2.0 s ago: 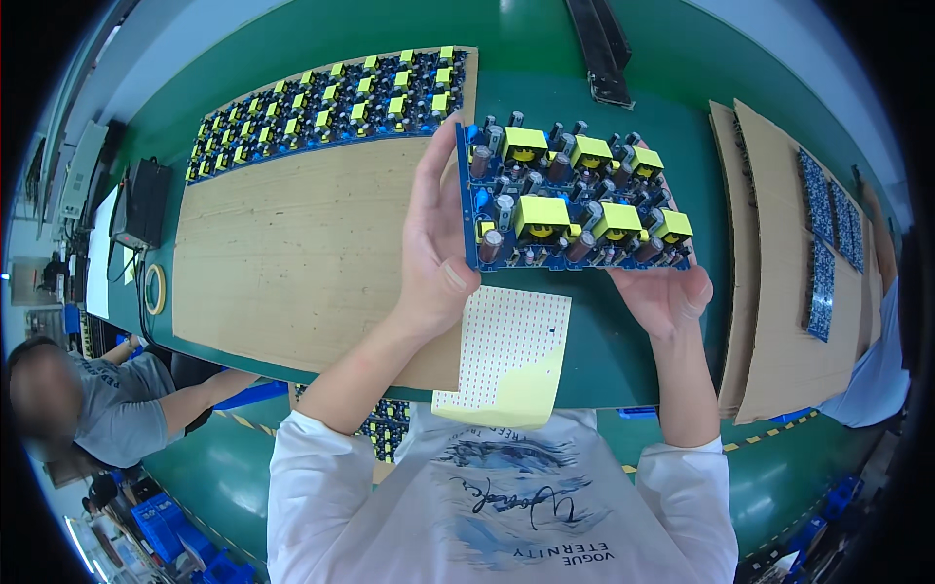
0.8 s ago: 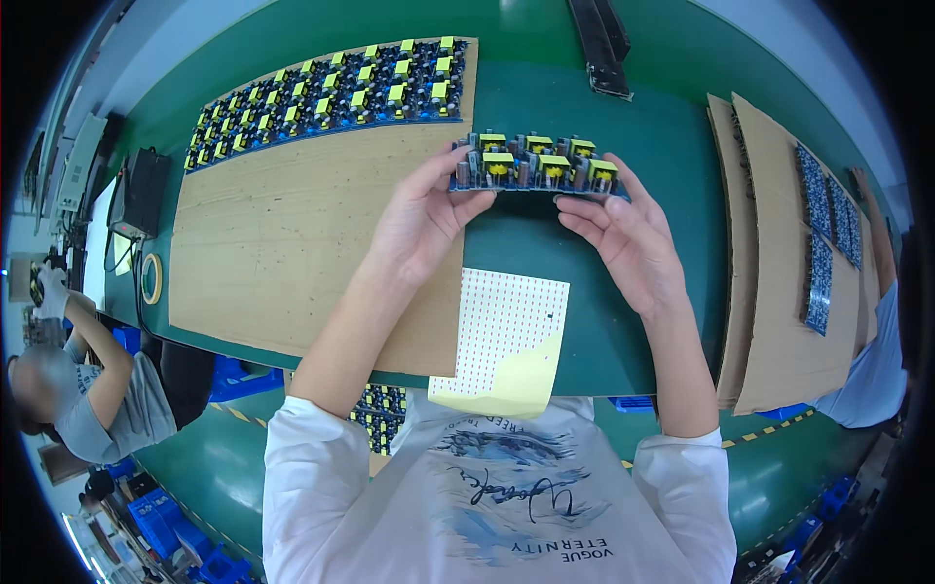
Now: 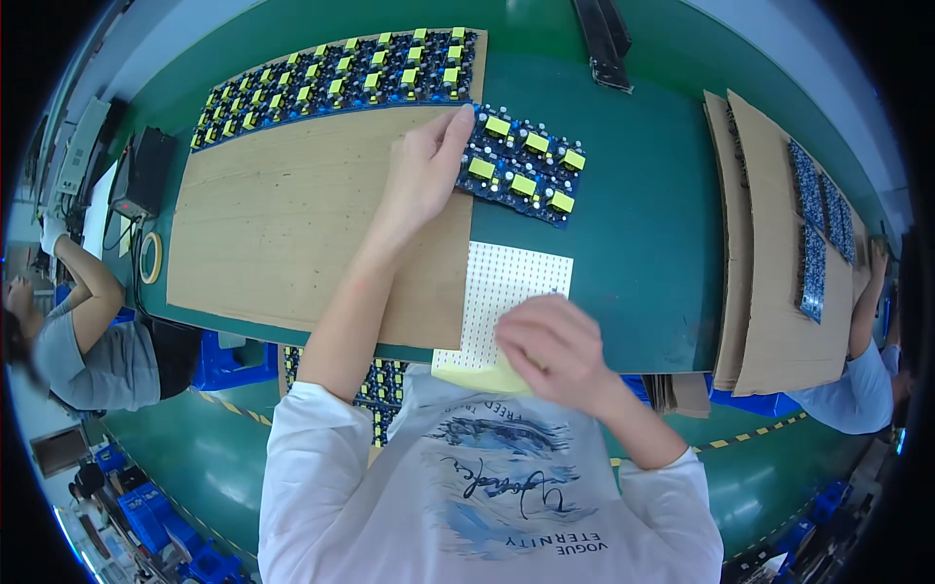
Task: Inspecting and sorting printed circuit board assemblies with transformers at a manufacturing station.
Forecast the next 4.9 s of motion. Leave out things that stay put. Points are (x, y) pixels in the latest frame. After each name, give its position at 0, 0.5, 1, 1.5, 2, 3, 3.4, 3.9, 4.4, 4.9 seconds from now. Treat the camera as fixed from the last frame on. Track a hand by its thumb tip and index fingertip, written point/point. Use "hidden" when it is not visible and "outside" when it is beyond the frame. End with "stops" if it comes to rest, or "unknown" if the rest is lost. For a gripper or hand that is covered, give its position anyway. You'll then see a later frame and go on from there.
tiny white sticker with red arrow: hidden hidden hidden hidden (427, 362) (463, 163) (460, 168) stops
left hand: (465, 117)/(459, 113) (401, 372)/(407, 378) (459, 385)/(452, 358) (446, 383)/(443, 362) (446, 378)/(443, 358) (344, 350)/(357, 348) (367, 331)/(374, 331) stops
right hand: (513, 336)/(512, 330) (494, 372)/(493, 352) (488, 379)/(485, 360) (466, 381)/(457, 364) (445, 372)/(436, 362) (473, 162)/(475, 156) (473, 173)/(473, 165) (473, 173)/(475, 168) (465, 169)/(468, 165) (472, 174)/(468, 166)

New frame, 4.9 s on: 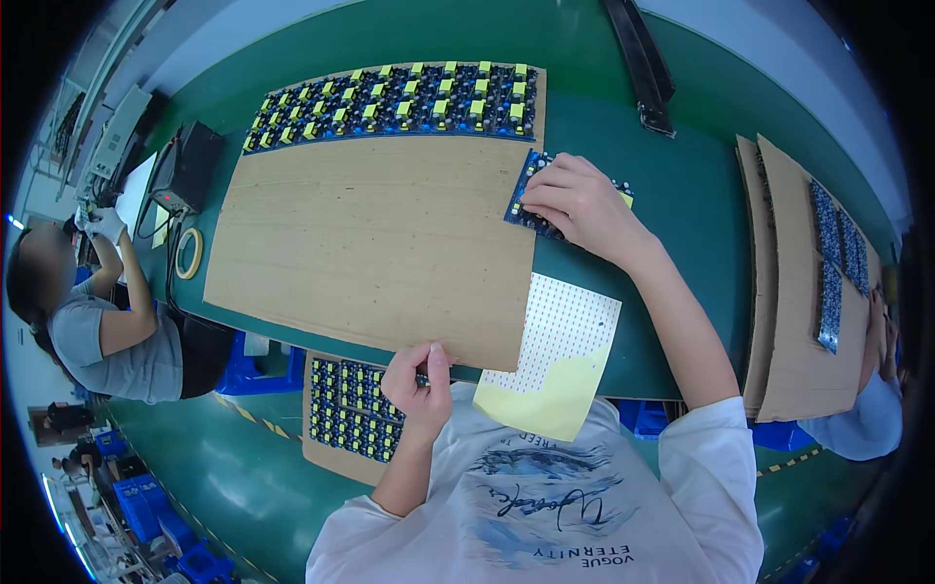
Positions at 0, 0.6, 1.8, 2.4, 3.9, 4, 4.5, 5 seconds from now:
blue circuit board with six yellow transformers: (561, 197) (561, 197) (551, 223) (539, 243) (555, 256) (555, 258) (554, 246) (562, 243)
tiny white sticker with red arrow: (523, 204) (520, 198) hidden hidden (458, 287) (461, 286) (488, 257) (489, 275)
left hand: (428, 347)/(434, 345) (416, 326)/(419, 319) (510, 212)/(508, 183) (519, 226)/(496, 195) (502, 216)/(470, 179) (500, 214)/(471, 178) (514, 215)/(478, 171) (525, 218)/(482, 173)
right hand: (536, 207)/(533, 200) (585, 251)/(596, 170) (657, 252)/(619, 164) (645, 221)/(599, 183) (649, 249)/(612, 178) (648, 249)/(609, 181) (633, 234)/(603, 182) (650, 241)/(631, 171)

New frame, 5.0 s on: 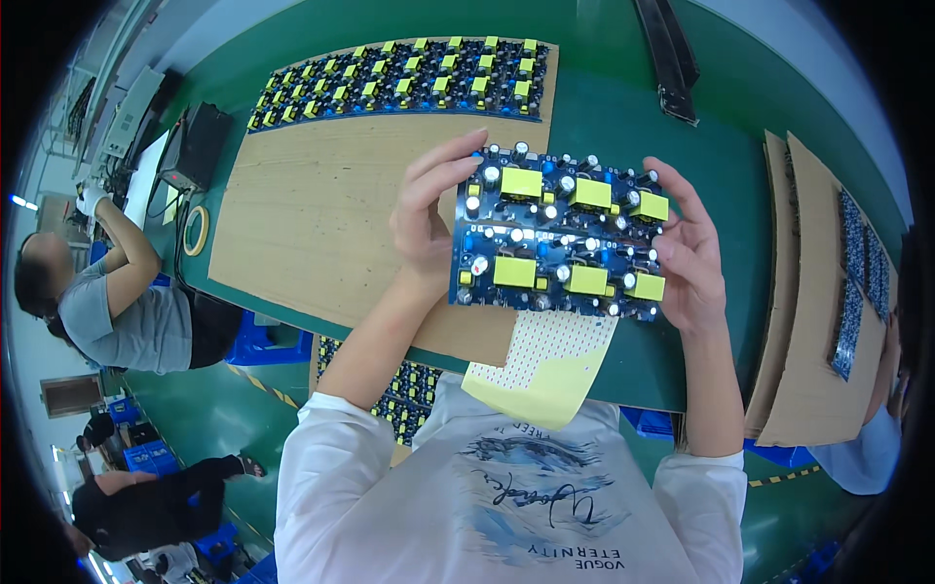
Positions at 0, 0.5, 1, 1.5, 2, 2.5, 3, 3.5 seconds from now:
blue circuit board with six yellow transformers: (558, 235) (560, 243) (550, 222) (495, 269) (266, 419) (383, 458) (340, 435) (340, 307)
tiny white sticker with red arrow: (479, 264) (473, 278) (460, 226) (430, 297) hidden hidden hidden hidden
left hand: (519, 206)/(468, 157) (512, 212)/(460, 161) (491, 176)/(466, 132) (392, 266)/(435, 254) (277, 439)/(274, 424) (383, 477)/(389, 468) (346, 453)/(349, 442) (331, 326)/(338, 321)
right hand: (656, 241)/(641, 160) (659, 238)/(637, 161) (654, 230)/(629, 166) (628, 271)/(591, 189) (661, 203)/(623, 158) (694, 165)/(671, 138) (710, 163)/(693, 140) (711, 189)/(703, 159)

